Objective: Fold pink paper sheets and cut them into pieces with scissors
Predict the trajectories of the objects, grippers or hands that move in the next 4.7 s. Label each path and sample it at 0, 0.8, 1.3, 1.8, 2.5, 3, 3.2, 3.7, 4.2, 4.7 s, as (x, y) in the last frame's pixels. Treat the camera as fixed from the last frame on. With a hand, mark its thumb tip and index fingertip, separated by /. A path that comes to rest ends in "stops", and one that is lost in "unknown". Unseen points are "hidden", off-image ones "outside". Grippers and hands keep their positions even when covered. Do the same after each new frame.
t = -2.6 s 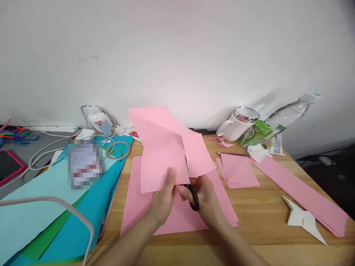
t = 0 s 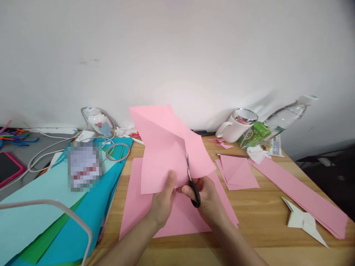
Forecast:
large creased pink paper sheet: (169, 149) (169, 150) (170, 151) (171, 151) (170, 151) (169, 151) (168, 151) (168, 151) (160, 147) (151, 143)
black-handled scissors: (192, 184) (193, 184) (194, 183) (194, 183) (193, 183) (193, 183) (193, 183) (193, 183) (193, 183) (183, 194)
left hand: (171, 172)/(179, 165) (171, 172)/(178, 162) (173, 172)/(181, 164) (173, 172)/(185, 168) (173, 173)/(186, 170) (172, 173)/(185, 171) (172, 173)/(185, 171) (173, 174)/(187, 179) unknown
right hand: (181, 190)/(179, 180) (181, 189)/(178, 179) (182, 189)/(180, 177) (180, 190)/(179, 181) (180, 190)/(179, 183) (180, 191)/(181, 188) (180, 190)/(182, 190) (181, 189)/(186, 195) (181, 191)/(185, 191) (177, 209)/(175, 193)

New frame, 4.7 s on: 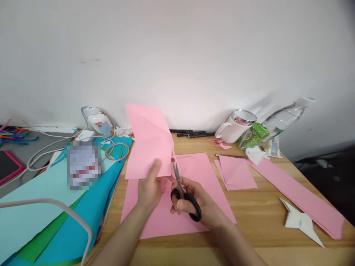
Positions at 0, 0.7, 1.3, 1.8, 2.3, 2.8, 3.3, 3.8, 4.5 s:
large creased pink paper sheet: (151, 143) (165, 150) (167, 152) (173, 138) (171, 138) (167, 141) (186, 160) (194, 155) (178, 140)
black-handled scissors: (182, 194) (199, 191) (187, 181) (184, 194) (181, 202) (189, 198) (295, 140) (270, 134) (300, 121)
left hand: (159, 158)/(162, 156) (165, 158)/(163, 152) (163, 160)/(168, 159) (161, 158)/(171, 157) (163, 161)/(174, 162) (165, 167)/(176, 166) (171, 176)/(167, 157) (167, 164)/(170, 158) (157, 159)/(155, 149)
right hand: (176, 208)/(173, 192) (206, 196)/(177, 165) (182, 179)/(178, 175) (172, 204)/(181, 186) (171, 215)/(178, 193) (180, 205)/(182, 191) (262, 143)/(279, 137) (243, 140)/(256, 131) (257, 127)/(275, 115)

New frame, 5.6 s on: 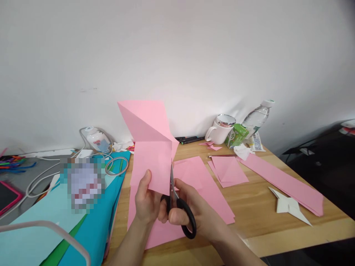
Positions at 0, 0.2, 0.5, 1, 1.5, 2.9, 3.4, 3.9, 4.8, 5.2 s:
large creased pink paper sheet: hidden hidden (160, 144) (167, 142) (163, 156) (166, 173) (156, 181) (158, 180) (155, 173) (159, 176)
black-handled scissors: (176, 204) (183, 196) (189, 191) (200, 190) (202, 202) (196, 208) (218, 219) (195, 208) (205, 231) (201, 217)
right hand: (173, 221)/(168, 195) (176, 211)/(175, 188) (181, 206)/(184, 186) (185, 196)/(191, 182) (186, 210)/(193, 198) (180, 217)/(187, 203) (215, 243)/(190, 197) (186, 228)/(177, 174) (206, 260)/(199, 248) (193, 234)/(187, 221)

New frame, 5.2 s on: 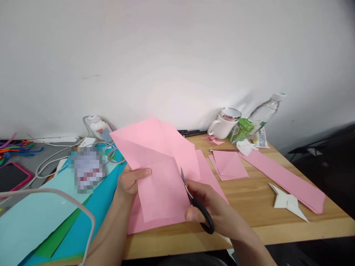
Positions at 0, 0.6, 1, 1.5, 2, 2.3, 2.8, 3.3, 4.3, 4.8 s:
large creased pink paper sheet: (158, 164) (161, 166) (160, 166) (161, 166) (162, 169) stops
left hand: (151, 170)/(148, 146) (154, 172)/(152, 146) (153, 173)/(154, 153) (154, 173)/(154, 159) (152, 174)/(156, 159) (153, 174)/(155, 158) (154, 174)/(156, 158) (155, 174)/(155, 158) (156, 173)/(156, 157) (156, 175)/(157, 161)
right hand: (186, 216)/(182, 206) (185, 211)/(183, 205) (189, 212)/(183, 206) (183, 212)/(180, 202) (184, 210)/(181, 201) (185, 210)/(183, 204) (185, 208)/(183, 203) (190, 209)/(182, 202) (189, 209)/(186, 204) (191, 213)/(186, 207)

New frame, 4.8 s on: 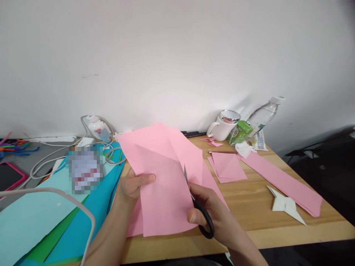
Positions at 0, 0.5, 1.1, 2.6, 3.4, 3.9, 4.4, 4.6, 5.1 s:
black-handled scissors: (197, 204) (197, 204) (198, 204) (201, 202) (201, 201) stops
right hand: (190, 217)/(185, 210) (191, 218)/(186, 211) (192, 218)/(184, 207) (198, 216)/(182, 200) (197, 215)/(180, 199) (198, 217)/(178, 198) (197, 214)/(181, 200) (197, 214)/(189, 203) (197, 213)/(181, 196)

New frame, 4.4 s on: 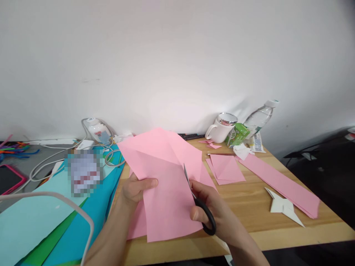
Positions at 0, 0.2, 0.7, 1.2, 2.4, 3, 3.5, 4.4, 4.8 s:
right hand: (193, 214)/(179, 201) (194, 214)/(187, 204) (194, 213)/(179, 198) (192, 210)/(184, 200) (193, 210)/(190, 202) (190, 207)/(189, 200) (189, 207)/(190, 200) (189, 204)/(185, 195) (188, 205)/(187, 197)

